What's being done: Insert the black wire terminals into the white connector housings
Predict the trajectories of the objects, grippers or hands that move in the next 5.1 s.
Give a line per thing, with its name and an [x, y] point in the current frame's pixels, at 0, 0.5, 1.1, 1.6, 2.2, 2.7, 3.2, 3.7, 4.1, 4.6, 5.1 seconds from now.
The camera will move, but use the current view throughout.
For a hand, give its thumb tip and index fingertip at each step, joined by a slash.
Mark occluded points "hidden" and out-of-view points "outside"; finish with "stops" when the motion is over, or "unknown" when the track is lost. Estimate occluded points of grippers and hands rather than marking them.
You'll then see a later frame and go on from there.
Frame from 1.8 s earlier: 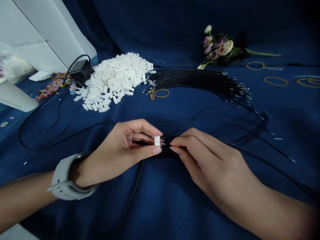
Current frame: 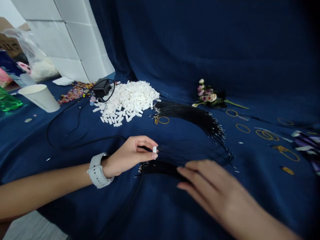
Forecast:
white connector housing: [155, 150] [153, 153] [153, 151] [154, 152] [154, 152] [155, 152] [155, 152] [155, 154] [156, 158] [156, 157] [153, 147]
black wire with metal terminals: hidden hidden [167, 159] [166, 161] [166, 164] [166, 164] [167, 165] [167, 164] [164, 163] [160, 162] [161, 151]
left hand: [160, 155]/[158, 148] [158, 154]/[158, 146] [158, 152]/[158, 145] [159, 153]/[158, 147] [159, 153]/[158, 148] [159, 153]/[159, 148] [159, 155]/[158, 147] [160, 154]/[159, 149] [161, 159]/[161, 153] [161, 157]/[162, 150] [159, 149]/[158, 142]
right hand: [189, 175]/[179, 166] [174, 170]/[166, 174] [181, 163]/[178, 166] [179, 162]/[176, 164] [180, 167]/[176, 169] [179, 169]/[175, 171] [181, 168]/[177, 172] [180, 167]/[177, 170] [174, 163]/[169, 168] [165, 163]/[162, 167] [174, 159]/[164, 161]

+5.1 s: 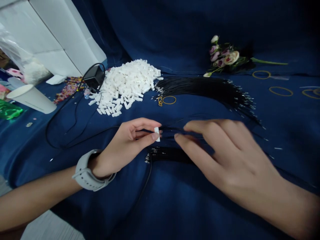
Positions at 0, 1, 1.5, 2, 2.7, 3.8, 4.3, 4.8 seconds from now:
white connector housing: [157, 134] [157, 136] [157, 138] [159, 139] [160, 141] [160, 141] [164, 144] [156, 135]
black wire with metal terminals: hidden [169, 143] [169, 143] [168, 145] [169, 147] [169, 148] [172, 150] [168, 138]
left hand: [165, 135]/[164, 127] [162, 135]/[163, 128] [163, 137]/[163, 130] [167, 139]/[165, 131] [166, 139]/[166, 131] [167, 141]/[167, 132] [170, 143]/[170, 133] [163, 135]/[162, 126]
right hand: [187, 145]/[175, 149] [181, 144]/[175, 149] [180, 145]/[176, 150] [180, 149]/[172, 152] [179, 147]/[176, 155] [179, 149]/[177, 156] [184, 154]/[177, 161] unknown

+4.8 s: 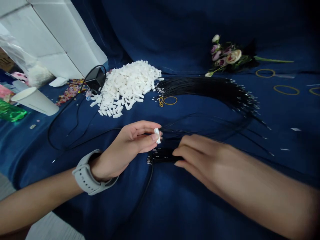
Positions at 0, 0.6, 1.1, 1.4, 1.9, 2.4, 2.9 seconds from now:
white connector housing: [158, 136] [156, 136] [159, 136] [159, 138] [161, 142] [163, 145] [163, 145]
black wire with metal terminals: hidden [180, 141] [178, 145] [178, 147] [171, 150] [171, 153] [174, 153]
left hand: [164, 136]/[163, 127] [162, 136]/[162, 127] [164, 136]/[164, 127] [166, 137]/[165, 128] [170, 142]/[168, 134] [171, 143]/[169, 134] [168, 143]/[168, 132]

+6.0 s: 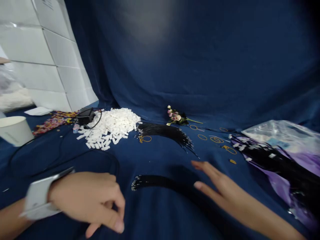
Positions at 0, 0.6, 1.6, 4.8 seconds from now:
black wire with metal terminals: hidden hidden [149, 164] [152, 153]
left hand: [122, 229]/[120, 236] [136, 191]/[127, 194] unknown
right hand: [196, 181]/[190, 162] [154, 182]/[156, 184] [151, 164]/[159, 170] [153, 153]/[150, 156]

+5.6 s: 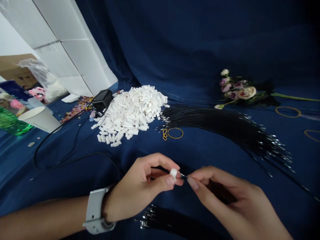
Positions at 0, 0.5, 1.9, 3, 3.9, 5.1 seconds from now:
white connector housing: [174, 173] [171, 181] [175, 179] [175, 190] [175, 183] [173, 181]
black wire with metal terminals: [186, 177] [183, 182] [184, 182] [181, 187] [182, 184] [185, 175]
left hand: [184, 178]/[178, 172] [187, 208]/[172, 180] [182, 187]/[181, 179] [184, 195]/[186, 194] [183, 190]/[181, 184] [180, 186]/[177, 177]
right hand: [189, 179]/[186, 189] [189, 185]/[188, 197] [188, 183]/[185, 195] [186, 186]/[182, 199] [185, 180]/[184, 195] unknown

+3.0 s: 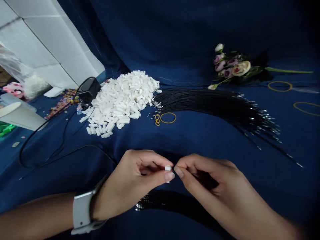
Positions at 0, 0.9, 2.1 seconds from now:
white connector housing: [168, 172] [167, 165] [165, 164]
black wire with metal terminals: [174, 168] [175, 165] [178, 156]
left hand: [177, 175]/[179, 174] [176, 171]/[173, 166] [173, 167]/[169, 159]

